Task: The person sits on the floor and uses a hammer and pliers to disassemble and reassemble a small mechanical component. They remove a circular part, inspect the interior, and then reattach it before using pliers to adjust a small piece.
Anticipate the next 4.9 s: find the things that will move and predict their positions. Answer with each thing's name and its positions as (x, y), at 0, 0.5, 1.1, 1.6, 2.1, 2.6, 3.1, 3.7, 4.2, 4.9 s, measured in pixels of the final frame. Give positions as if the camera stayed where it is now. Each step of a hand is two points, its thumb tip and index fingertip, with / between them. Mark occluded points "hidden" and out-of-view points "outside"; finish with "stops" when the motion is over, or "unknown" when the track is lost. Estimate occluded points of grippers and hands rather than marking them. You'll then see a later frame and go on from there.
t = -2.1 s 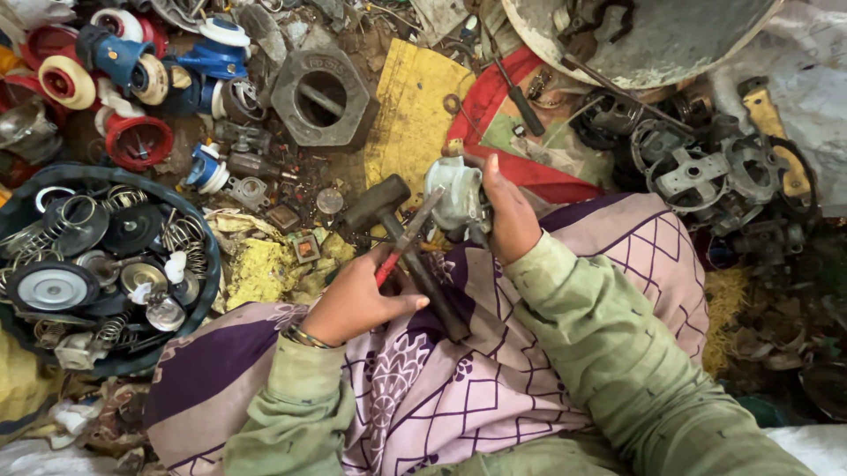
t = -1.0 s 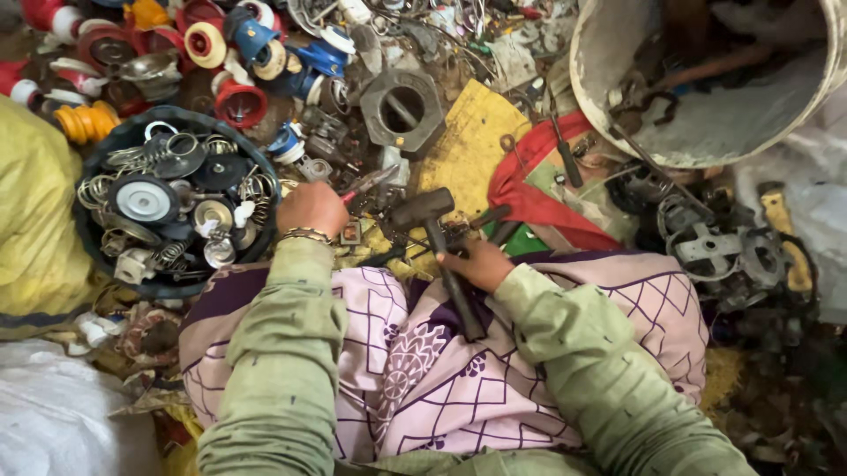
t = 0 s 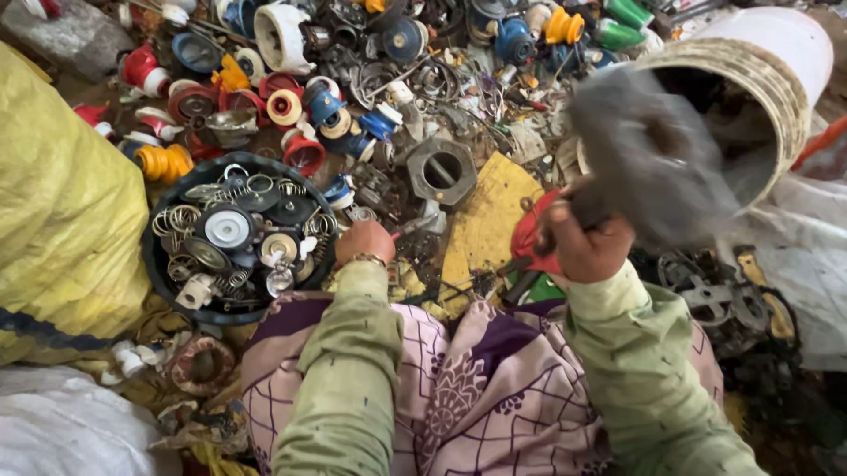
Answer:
hammer: (629, 178) (490, 202) (574, 249) (546, 286) (542, 274) (540, 275) (540, 276) (542, 280) (540, 276) (534, 280)
red-handled pliers: (408, 229) (403, 227) (413, 253) (491, 257) (492, 241) (489, 240) (493, 239) (495, 244) (463, 251) outside
silver metal gas regulator body: (433, 218) (428, 218) (443, 204) (512, 240) (494, 189) (496, 193) (501, 192) (504, 193) (475, 169) hidden
left hand: (388, 235)/(375, 241) (399, 230)/(378, 238) (390, 257)/(375, 236) (430, 259)/(425, 236) (461, 261)/(475, 280) (473, 276)/(471, 277) (478, 278)/(474, 279) (480, 281)/(477, 281) (470, 267)/(460, 258) outside
right hand: (563, 204)/(569, 191) (478, 211)/(494, 226) (543, 250)/(547, 266) (496, 258)/(498, 272) (501, 258)/(503, 271) (501, 259)/(503, 273) (503, 259)/(507, 274) (504, 260)/(503, 274) (497, 254)/(502, 267) (492, 245)/(499, 258)

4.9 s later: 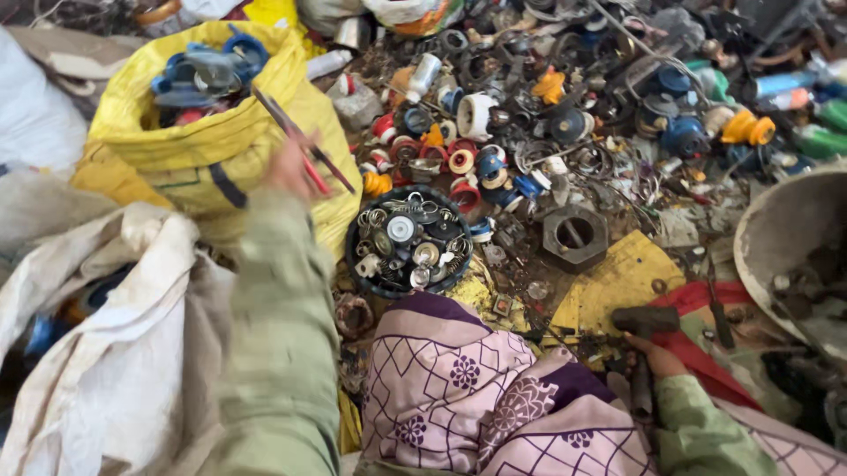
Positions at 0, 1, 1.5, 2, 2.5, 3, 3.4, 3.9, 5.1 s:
hammer: (642, 357) (661, 360) (664, 356) (662, 334) stops
red-handled pliers: (299, 141) (586, 329) stops
small brass fitting: hidden hidden hidden (585, 313) (593, 336) (589, 347) (591, 344) (569, 301) (508, 257)
left hand: (315, 126)/(309, 132) (546, 308)/(528, 294) (553, 263)/(564, 253) (583, 323)/(587, 303) (590, 339)/(593, 326) (578, 340)/(579, 337) (582, 341)/(583, 335) (562, 302)/(564, 290) (498, 261)/(506, 258)
right hand: (615, 322)/(619, 338) (611, 328)/(622, 332) (599, 335)/(603, 340) (598, 335)/(598, 334) (605, 353)/(599, 337) (601, 357)/(598, 340) (600, 358)/(600, 338) (605, 350)/(608, 327) (610, 347)/(603, 336)

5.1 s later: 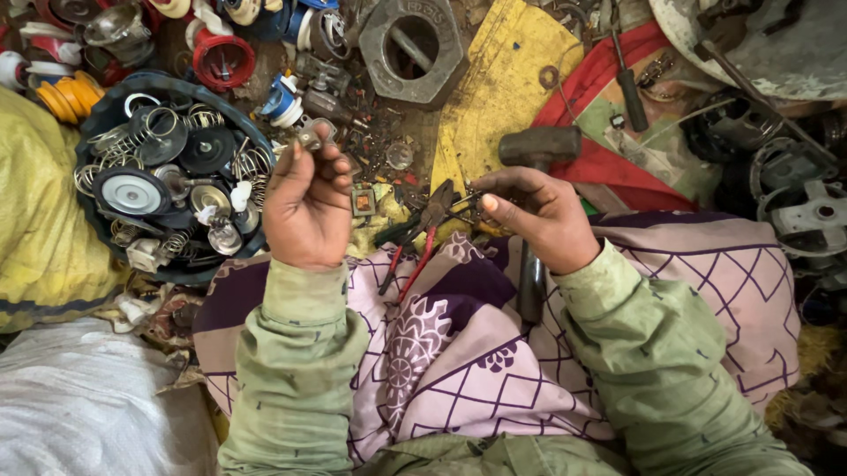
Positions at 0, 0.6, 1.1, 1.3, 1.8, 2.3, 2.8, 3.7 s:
small brass fitting: (308, 139) (472, 214) (480, 221) (480, 221) (481, 213) (482, 221) (480, 223) (486, 229)
left hand: (297, 154)/(306, 142) (452, 210)/(475, 198) (462, 217)/(484, 203) (462, 218)/(484, 202) (462, 219)/(479, 213) (462, 216)/(483, 225) (467, 215)/(472, 232) (488, 244)/(480, 217)
right hand: (490, 203)/(480, 185) (490, 228)/(486, 191) (488, 234)/(485, 208) (489, 235)/(486, 210) (493, 231)/(494, 201) (496, 231)/(500, 211) (487, 242)/(495, 218) (502, 229)/(486, 229)

